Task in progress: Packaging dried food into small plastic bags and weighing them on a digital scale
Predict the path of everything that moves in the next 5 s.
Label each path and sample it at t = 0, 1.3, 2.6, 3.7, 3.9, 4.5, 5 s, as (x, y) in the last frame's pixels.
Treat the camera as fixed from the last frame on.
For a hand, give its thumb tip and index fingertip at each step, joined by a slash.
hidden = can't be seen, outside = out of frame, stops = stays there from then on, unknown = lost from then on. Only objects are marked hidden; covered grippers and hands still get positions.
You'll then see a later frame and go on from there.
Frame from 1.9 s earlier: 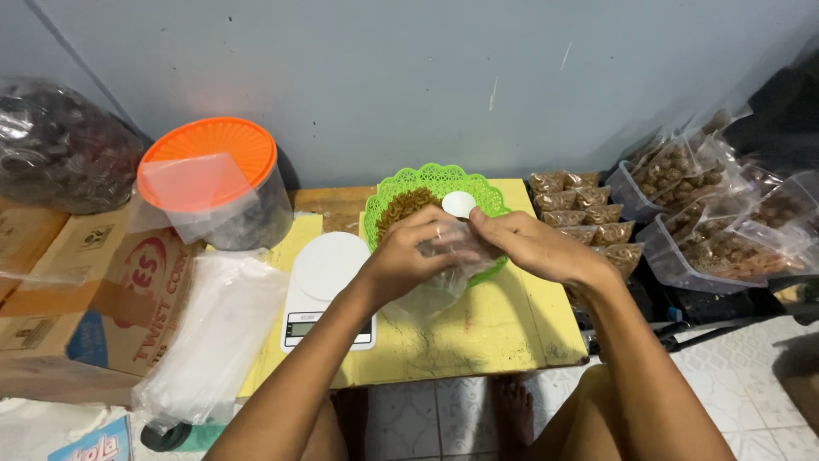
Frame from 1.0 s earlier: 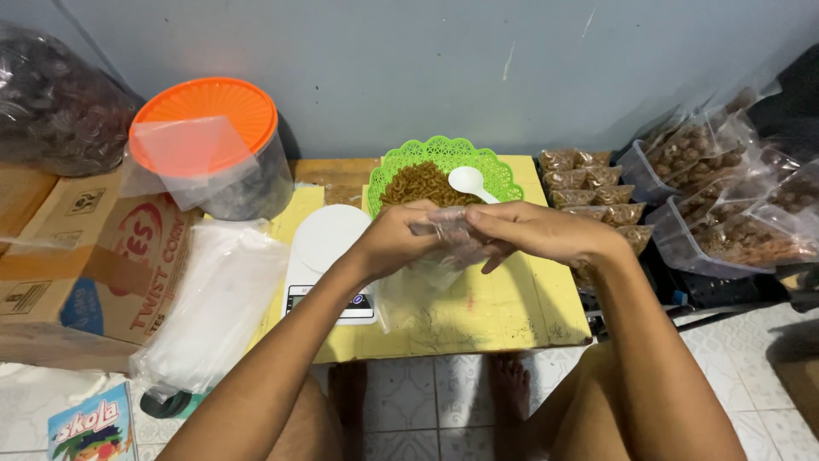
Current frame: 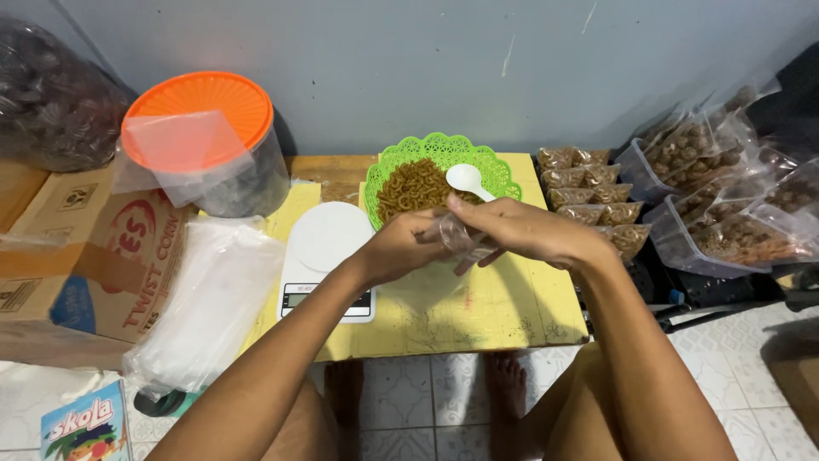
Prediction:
small clear plastic bag: (444, 256) (403, 236) (411, 229) (413, 233) (414, 231) (420, 232) (418, 226)
white plastic spoon: (472, 184) (471, 190) (466, 203) (481, 179) (472, 170) (460, 164) (469, 145)
left hand: (475, 246)/(468, 255) (420, 207)/(421, 193) (426, 202)/(420, 199) (427, 202)/(422, 198) (425, 202)/(420, 198) (435, 186)/(428, 184) (428, 186)/(429, 176)
right hand: (423, 195)/(428, 237) (491, 214)/(494, 203) (500, 221)/(489, 207) (527, 197)/(522, 184) (523, 195)/(517, 177) (508, 192)/(497, 165) (508, 181)/(501, 149)

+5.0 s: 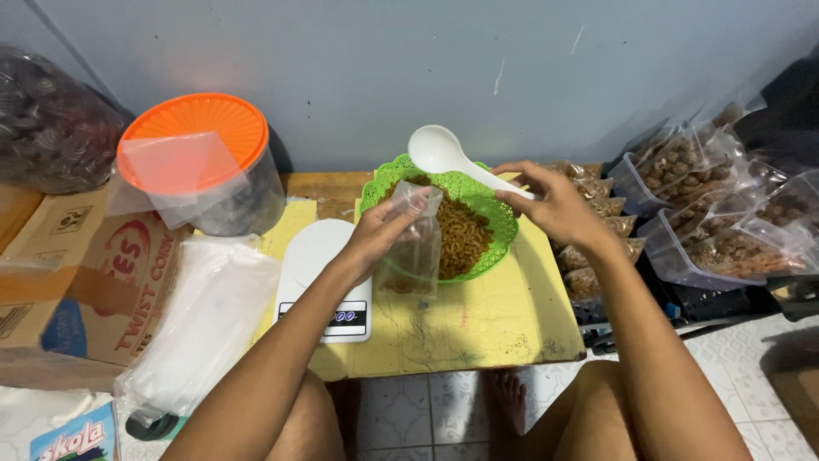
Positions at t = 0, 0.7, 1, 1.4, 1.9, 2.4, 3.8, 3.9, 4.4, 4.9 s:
white plastic spoon: (461, 163) (463, 182) (445, 186) (465, 194) (476, 189) (451, 187) (478, 209) (476, 210) (477, 214) (461, 187)
left hand: (421, 204)/(422, 193) (409, 200)/(412, 195) (408, 199)/(414, 193) (409, 199)/(416, 196) (419, 205)/(422, 201) (420, 209)/(421, 205) (418, 206)/(424, 199) (420, 205)/(423, 199) (423, 210)/(426, 203) (425, 211)/(422, 212)
right hand: (501, 198)/(493, 166) (487, 197)/(479, 187) (469, 201)/(461, 191) (493, 206)/(484, 196) (509, 201)/(499, 191) (497, 202)/(485, 188) (509, 223)/(500, 216) (509, 223)/(500, 215) (511, 221)/(501, 215) (506, 202)/(493, 190)

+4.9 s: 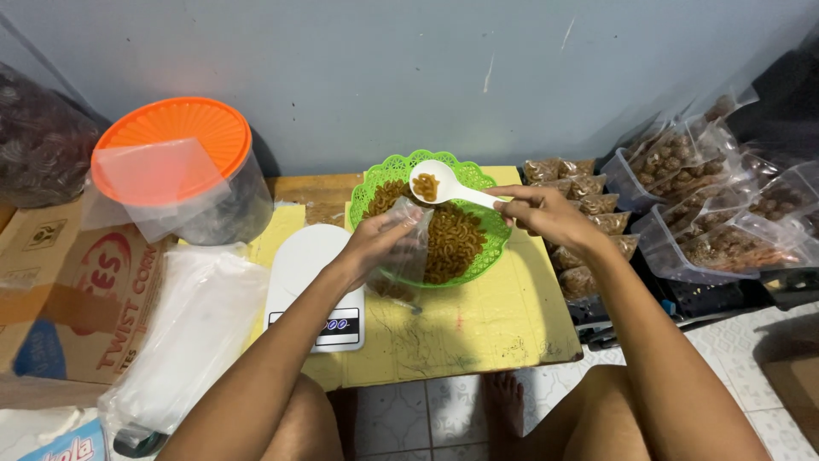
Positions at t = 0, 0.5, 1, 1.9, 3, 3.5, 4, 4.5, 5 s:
white plastic spoon: (454, 190) (441, 195) (455, 182) (475, 208) (438, 198) (475, 195) (480, 212) (479, 219) (456, 191)
right hand: (500, 205)/(487, 192) (491, 215)/(472, 194) (497, 208)/(484, 186) (504, 218)/(495, 209) (491, 217)/(473, 197) (509, 219)/(497, 205) (510, 226)/(498, 219) (518, 224)/(509, 217) (503, 210)/(490, 192)

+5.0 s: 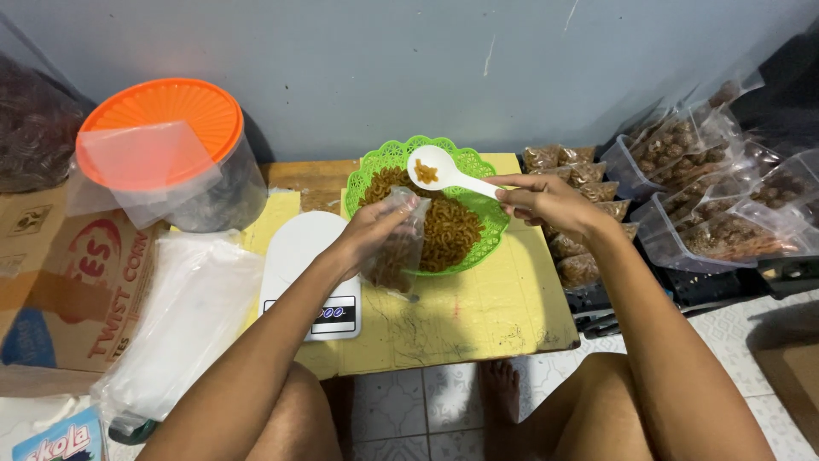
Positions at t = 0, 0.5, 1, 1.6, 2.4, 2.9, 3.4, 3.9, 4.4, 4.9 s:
white plastic spoon: (454, 177) (440, 185) (479, 178) (476, 199) (474, 189) (451, 179) (431, 175) (469, 174) (455, 179) (483, 203)
right hand: (502, 196)/(489, 178) (491, 207)/(472, 187) (510, 201)/(497, 186) (497, 211)/(491, 204) (514, 200)/(504, 192) (504, 191)/(487, 176) (485, 199)/(464, 175) (509, 204)/(491, 188) (489, 199)/(471, 189) (526, 212)/(509, 202)

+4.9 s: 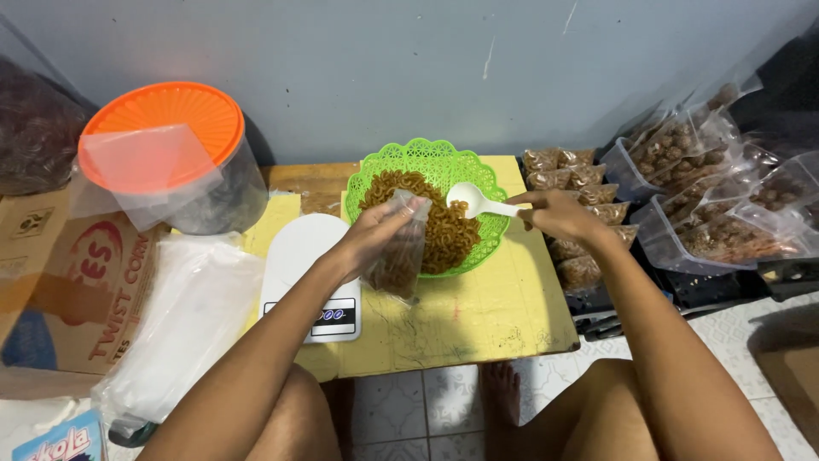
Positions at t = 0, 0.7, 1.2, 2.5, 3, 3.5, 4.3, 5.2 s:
small clear plastic bag: (398, 248) (397, 248) (397, 245) (386, 243) stops
white plastic spoon: (482, 205) (447, 182) (459, 179) (452, 197) (436, 232) (456, 187) (446, 179) (444, 194)
left hand: (415, 197)/(420, 200) (416, 198)/(419, 200) (413, 197)/(417, 198) (395, 195)/(405, 196) stops
right hand: (525, 214)/(509, 204) (503, 202)/(481, 180) (499, 197)/(484, 180) (484, 207)/(478, 200) (476, 222)/(468, 223) (487, 204)/(474, 195) (495, 197)/(476, 183) (477, 219)/(457, 205)

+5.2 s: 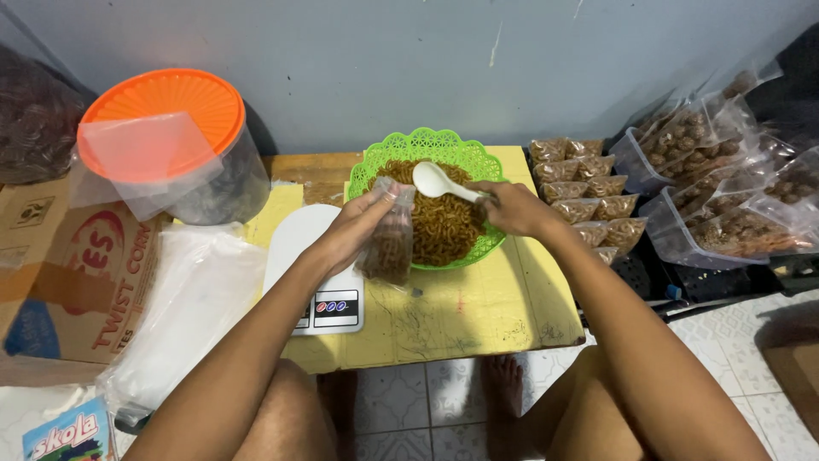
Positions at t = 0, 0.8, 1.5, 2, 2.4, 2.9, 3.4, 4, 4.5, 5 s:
white plastic spoon: (448, 186) (445, 208) (455, 176) (422, 174) (454, 188) (444, 203) (449, 204) (450, 205) (457, 201) (447, 175)
right hand: (482, 212)/(461, 197) (478, 211)/(465, 207) (504, 192)/(484, 181) (479, 195)/(454, 174) (490, 206)/(475, 192) (480, 211)/(462, 202) (485, 221)/(468, 207) (483, 221)/(468, 211) (496, 207)/(480, 198) (499, 194)/(479, 177)

